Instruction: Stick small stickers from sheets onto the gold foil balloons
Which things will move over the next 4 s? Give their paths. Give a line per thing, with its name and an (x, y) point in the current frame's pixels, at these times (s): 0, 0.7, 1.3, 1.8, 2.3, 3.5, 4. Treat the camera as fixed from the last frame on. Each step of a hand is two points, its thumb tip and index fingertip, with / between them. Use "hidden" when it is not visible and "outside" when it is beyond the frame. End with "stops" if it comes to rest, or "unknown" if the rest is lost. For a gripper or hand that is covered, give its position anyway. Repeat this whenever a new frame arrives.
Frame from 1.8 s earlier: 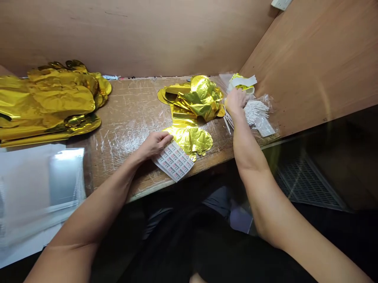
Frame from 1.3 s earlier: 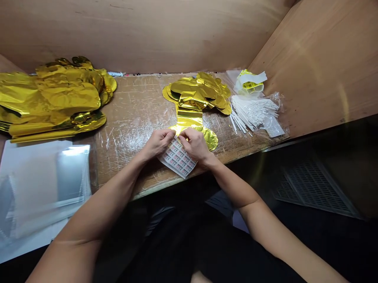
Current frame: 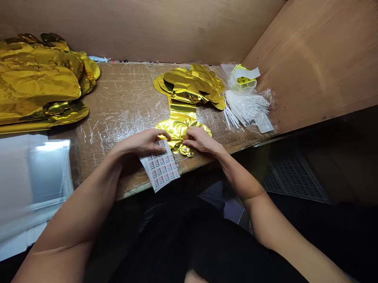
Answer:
sticker sheet: (161, 167) (173, 156) (175, 150) (162, 168) (170, 160) (171, 146) (171, 147)
gold foil balloon: (183, 123) (198, 81) (196, 83) (196, 83) (196, 83) hidden hidden
gold foil balloon: hidden (187, 124) (187, 124) (187, 124) (187, 123) (194, 86) (194, 86)
left hand: (166, 152)/(171, 142) (171, 140)/(172, 133) (173, 130)/(170, 135) (172, 147)/(174, 147) (173, 143)/(174, 143) (168, 124)/(164, 132) (168, 125)/(164, 132)
right hand: (184, 142)/(189, 141) (219, 91)/(220, 89) (184, 138)/(178, 138) (184, 141)/(187, 144) (186, 137)/(191, 142) (185, 142)/(181, 141) (186, 142)/(180, 140)

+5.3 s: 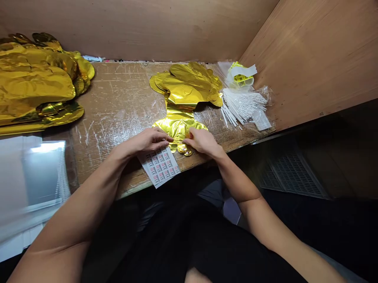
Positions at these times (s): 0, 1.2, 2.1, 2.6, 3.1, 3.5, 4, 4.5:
sticker sheet: (159, 166) (167, 136) (159, 165) (159, 162) (168, 148) (171, 140) (174, 143) (177, 149)
gold foil balloon: (180, 126) (191, 96) (191, 96) (191, 96) hidden hidden hidden hidden
gold foil balloon: hidden (180, 120) (180, 120) (180, 128) (195, 84) (192, 83) stops
left hand: (169, 144)/(173, 144) (161, 124)/(156, 123) (168, 149)/(172, 141) (166, 147)/(168, 141) (170, 135)/(166, 136) (166, 126)/(159, 131) (173, 130)/(168, 129) (175, 133)/(172, 136)
right hand: (183, 141)/(190, 140) (184, 134)/(181, 129) (180, 140)/(181, 143) (180, 139)/(186, 140) (210, 81)/(208, 93) (183, 139)/(187, 133) (191, 132)/(192, 144) (185, 140)/(188, 142)

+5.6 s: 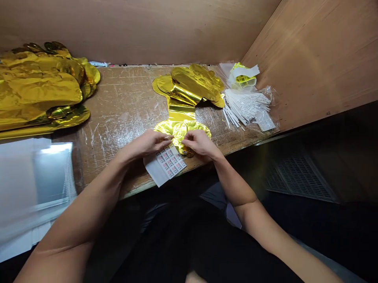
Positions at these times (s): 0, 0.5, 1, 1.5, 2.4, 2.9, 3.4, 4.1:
sticker sheet: (165, 165) (165, 167) (170, 161) (170, 150) (161, 167) (163, 172) (166, 168) (165, 149)
gold foil balloon: (182, 124) (183, 122) (199, 83) (191, 84) (191, 84) (191, 84) hidden hidden
gold foil balloon: hidden hidden (183, 123) (183, 123) (180, 125) (180, 124) (184, 108) (190, 86)
left hand: (171, 143)/(169, 145) (172, 145)/(178, 144) (173, 137)/(165, 144) (170, 127)/(164, 135) (172, 146)/(175, 147) (173, 150)/(177, 152) (175, 147)/(167, 152) (165, 124)/(160, 132)
right hand: (182, 142)/(186, 144) (184, 137)/(189, 142) (234, 76)/(230, 87) (188, 143)/(180, 138) (187, 137)/(191, 138) (184, 132)/(192, 137) unknown

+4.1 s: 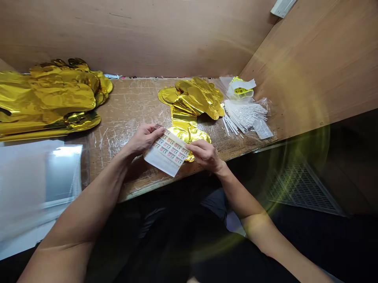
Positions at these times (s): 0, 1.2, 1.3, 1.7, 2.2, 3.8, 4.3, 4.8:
sticker sheet: (168, 153) (161, 173) (161, 172) (163, 166) (172, 160) (166, 172) (164, 168) (165, 174)
gold foil balloon: (185, 131) (185, 131) (183, 131) (185, 131) hidden (172, 107) (172, 107) hidden
gold foil balloon: hidden hidden hidden hidden (186, 135) (186, 135) (184, 134) (194, 98)
left hand: (168, 130)/(164, 138) (173, 152)/(179, 150) (172, 152)/(179, 150) (170, 147)/(176, 146) (176, 142)/(169, 149) (175, 147)/(174, 153) (172, 145)/(176, 149) (177, 151)/(165, 156)
right hand: (191, 151)/(184, 149) (184, 149)/(188, 148) (188, 146)/(193, 145) (184, 146)/(189, 149) unknown

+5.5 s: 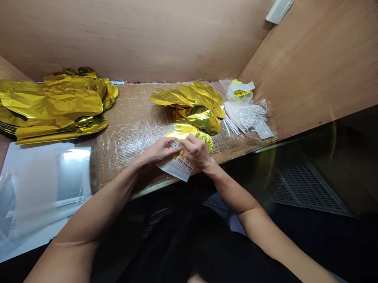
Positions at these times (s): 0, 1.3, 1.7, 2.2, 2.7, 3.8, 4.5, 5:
sticker sheet: (178, 163) (169, 176) (179, 156) (181, 154) (182, 156) (182, 166) (183, 167) (183, 164)
gold foil balloon: (190, 133) (186, 136) (198, 100) stops
left hand: (184, 148)/(183, 147) (179, 165)/(184, 159) (179, 143)/(177, 144) (179, 137)/(172, 143) (180, 138)/(175, 140) (181, 142)/(179, 146) (181, 141)/(175, 148) (182, 141)/(177, 150)
right hand: (181, 143)/(182, 147) (191, 141)/(197, 147) (212, 109)/(215, 108) (195, 149)/(198, 150) (195, 149)/(198, 151) (188, 151)/(191, 155) (189, 149)/(195, 156) (187, 145)/(186, 148)

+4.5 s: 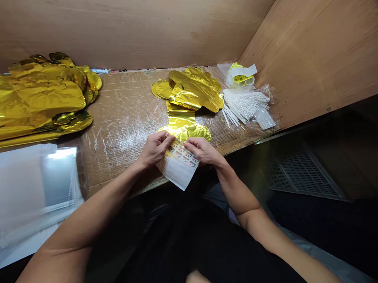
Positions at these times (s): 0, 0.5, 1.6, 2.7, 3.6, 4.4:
sticker sheet: (179, 165) (178, 161) (162, 181) (173, 168) (159, 181) (165, 171)
gold foil balloon: (182, 125) (182, 125) (182, 131) (190, 87) (190, 87) hidden
gold foil balloon: hidden hidden hidden (181, 127) (180, 132) (193, 88)
left hand: (175, 136)/(169, 144) (176, 136)/(171, 146) (177, 151)/(181, 153) (174, 150)/(174, 149) (168, 162)/(176, 158) (169, 156)/(176, 152)
right hand: (184, 145)/(191, 152) (182, 140)/(181, 143) (185, 140)/(192, 145) (182, 140)/(183, 143) (184, 140)/(192, 144) (219, 76)/(215, 82)

